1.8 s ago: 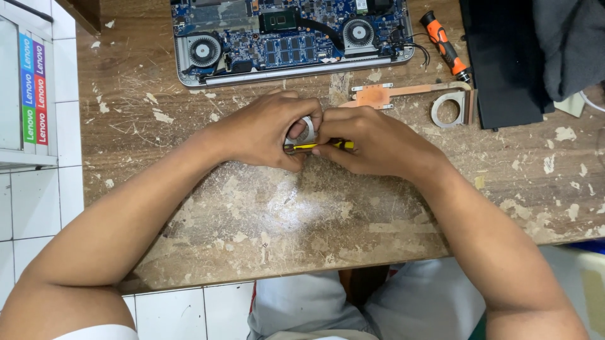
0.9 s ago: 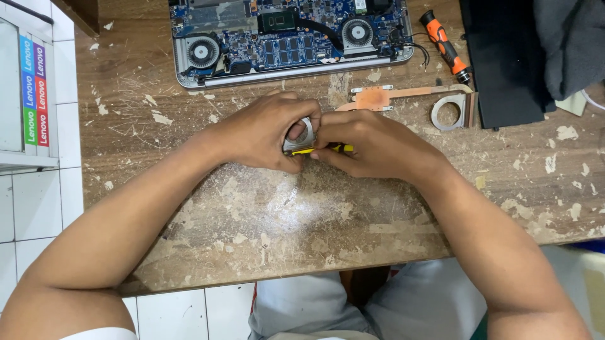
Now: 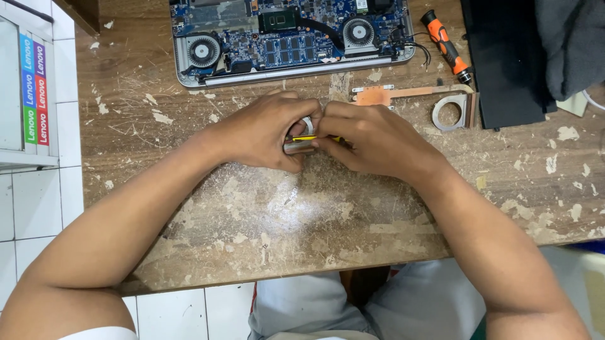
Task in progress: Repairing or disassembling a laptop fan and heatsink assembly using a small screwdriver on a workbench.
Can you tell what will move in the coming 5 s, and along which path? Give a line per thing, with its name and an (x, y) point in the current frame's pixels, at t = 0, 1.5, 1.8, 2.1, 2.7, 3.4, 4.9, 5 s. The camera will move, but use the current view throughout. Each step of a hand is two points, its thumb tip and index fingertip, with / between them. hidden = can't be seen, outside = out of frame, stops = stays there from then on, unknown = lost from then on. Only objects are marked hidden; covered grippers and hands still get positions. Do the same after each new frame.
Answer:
small yellow-handled tool: (317, 138) (318, 150) (317, 143) (322, 133) (327, 126) (344, 115) (320, 140) (322, 141)
left hand: (292, 164)/(312, 131) (293, 165)/(313, 131) (292, 164)/(312, 131) (293, 164)/(313, 128) (294, 165)/(317, 123) (297, 163)/(322, 114) (296, 163)/(318, 122) (297, 162)/(318, 122)
right hand: (325, 143)/(319, 141) (323, 156)/(317, 154) (327, 148)/(320, 146) (328, 140)/(327, 138) (329, 131)/(331, 129) (347, 118)/(359, 116) (326, 143)/(330, 144) (326, 145)/(329, 146)

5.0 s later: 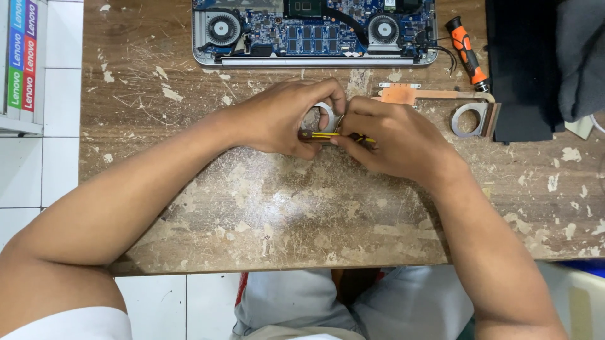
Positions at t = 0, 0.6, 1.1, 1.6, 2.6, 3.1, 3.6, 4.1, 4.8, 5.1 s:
small yellow-handled tool: (337, 136) (334, 137) (334, 137) (334, 137) (334, 137) (338, 131) (354, 115) (357, 113) (361, 108) (360, 109)
right hand: (342, 140)/(345, 141) (341, 143)/(341, 146) (342, 143)/(341, 144) (342, 142)/(342, 141) (342, 141)/(341, 142) (343, 135)/(344, 136) (353, 119)/(361, 117) (354, 116)/(366, 116) (358, 110)/(371, 111) (358, 112)/(369, 112)

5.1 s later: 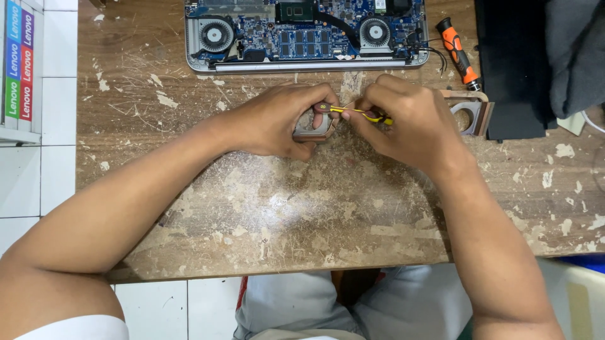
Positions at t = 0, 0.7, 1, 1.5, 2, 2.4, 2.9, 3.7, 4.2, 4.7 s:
small yellow-handled tool: (354, 111) (351, 118) (353, 121) (352, 128) (346, 133) (343, 134) (330, 135) (331, 135) (330, 137) (345, 114)
right hand: (352, 114)/(363, 114) (351, 124)/(366, 121) (355, 126)/(366, 124) (357, 133)/(364, 134) (355, 139)/(362, 141) (348, 139)/(357, 141) (336, 140)/(346, 140) (334, 146)/(339, 139) (339, 144)/(333, 143) (345, 120)/(354, 124)

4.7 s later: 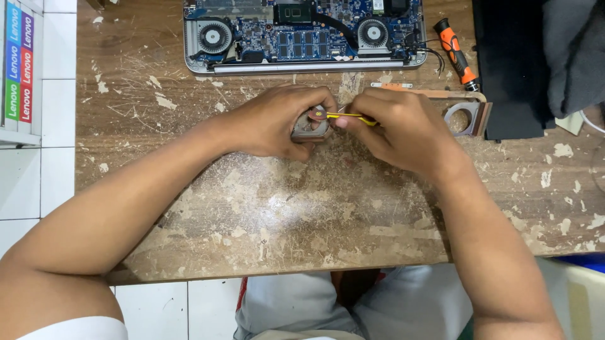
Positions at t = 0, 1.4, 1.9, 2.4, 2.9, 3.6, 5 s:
small yellow-handled tool: (344, 115) (350, 133) (344, 135) (330, 135) (328, 132) (360, 117) (324, 131)
left hand: (300, 155)/(330, 118) (305, 153)/(333, 116) (301, 155)/(333, 119) (301, 154)/(333, 117) (299, 152)/(333, 116) (306, 151)/(344, 104) (298, 156)/(347, 91)
right hand: (344, 121)/(353, 126) (358, 141)/(366, 139) (353, 140)/(357, 144) (339, 139)/(347, 144) (329, 137)/(340, 137) (363, 121)/(378, 128) (321, 134)/(338, 143)

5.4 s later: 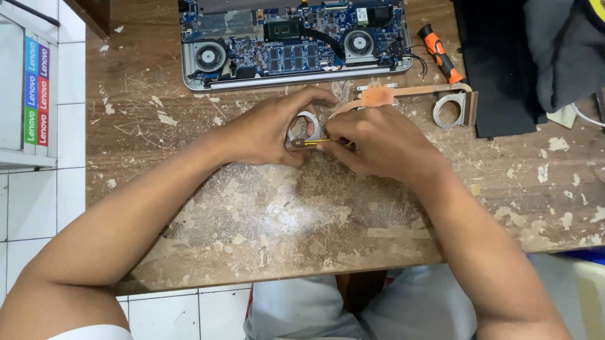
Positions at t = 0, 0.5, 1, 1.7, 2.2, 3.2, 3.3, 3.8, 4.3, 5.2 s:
small yellow-handled tool: (323, 142) (349, 123) (327, 127) (320, 145) (331, 145) (342, 136) (341, 136) (345, 126) (333, 135) (319, 134)
copper heatsink assembly with silver fan rings: (376, 96) (383, 95) (379, 97) (385, 101) (384, 99) (386, 96) (383, 99) (378, 112) (365, 114) (365, 110)
left hand: (297, 155)/(337, 95) (304, 169)/(338, 112) (308, 171)/(333, 110) (299, 166)/(336, 119) (300, 167)/(336, 122) (319, 159)/(338, 115) (320, 158)/(336, 119) (316, 153)/(334, 116) (313, 157)/(332, 111) (314, 149)/(325, 114)
right hand: (330, 143)/(344, 148) (350, 127)/(368, 125) (326, 133)/(339, 128) (324, 148)/(332, 152) (338, 147)/(349, 153) (343, 141)/(364, 140) (343, 142)/(365, 139) (353, 128)/(359, 128) (342, 138)/(339, 136) (320, 137)/(326, 133)

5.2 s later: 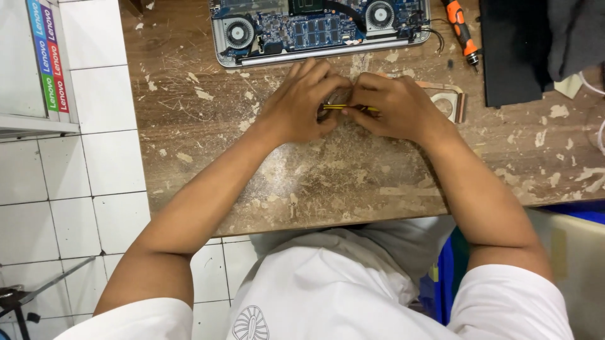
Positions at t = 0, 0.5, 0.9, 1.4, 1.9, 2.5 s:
left hand: (338, 120)/(348, 87) (343, 112)/(346, 90) (335, 112)/(340, 96) (337, 113)/(341, 96) (338, 109)/(332, 100) (336, 110)/(330, 104)

